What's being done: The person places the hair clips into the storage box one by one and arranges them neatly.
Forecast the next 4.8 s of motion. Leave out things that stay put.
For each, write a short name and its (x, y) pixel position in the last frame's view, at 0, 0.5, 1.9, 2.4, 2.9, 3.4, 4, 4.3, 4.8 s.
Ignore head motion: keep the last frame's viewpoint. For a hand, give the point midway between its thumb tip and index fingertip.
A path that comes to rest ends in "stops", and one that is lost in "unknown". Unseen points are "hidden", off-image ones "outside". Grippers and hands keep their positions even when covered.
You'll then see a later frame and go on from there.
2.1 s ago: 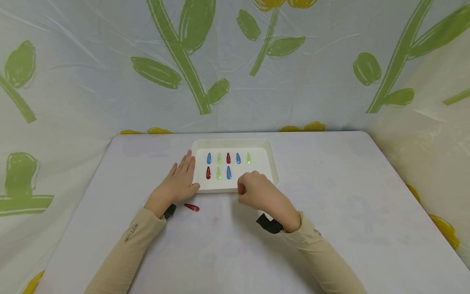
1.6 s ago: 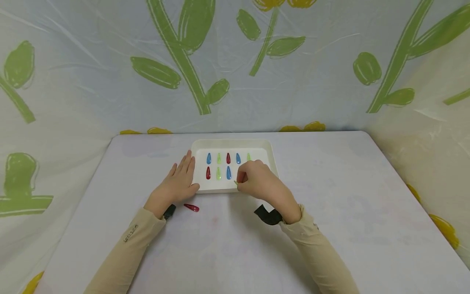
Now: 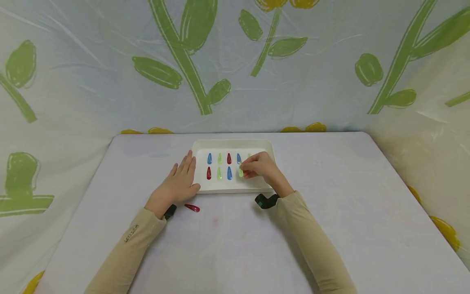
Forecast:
right hand: (241, 168) (240, 170) (244, 171) (243, 172) (245, 170) (245, 168) (234, 168) (223, 169) (205, 181)

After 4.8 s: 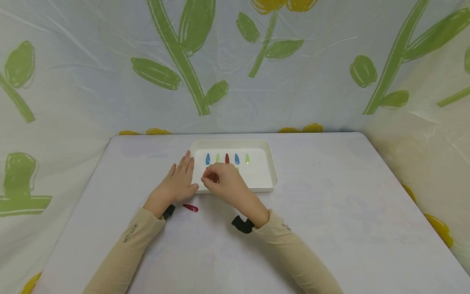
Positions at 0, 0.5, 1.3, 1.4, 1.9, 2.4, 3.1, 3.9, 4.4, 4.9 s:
red hair clip: (191, 207) (191, 207) (187, 207) (187, 209) (189, 216) (190, 218) (194, 223) (207, 227) (210, 219) (215, 204)
right hand: (204, 180) (195, 197) (189, 213) (190, 215) (194, 219) (193, 219) (198, 222) (211, 227) (215, 219) (220, 205)

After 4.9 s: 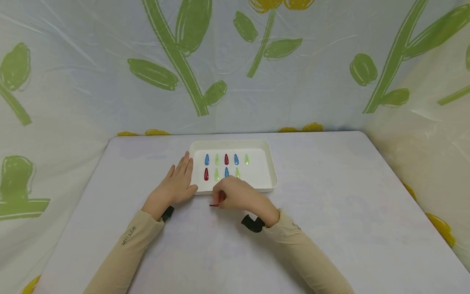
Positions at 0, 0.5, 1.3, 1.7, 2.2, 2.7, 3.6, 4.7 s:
red hair clip: (214, 205) (220, 190) (235, 167) (244, 159) (248, 164) (248, 171) (249, 173) hidden
right hand: (219, 206) (227, 192) (236, 169) (243, 158) (248, 162) (249, 169) (250, 172) unknown

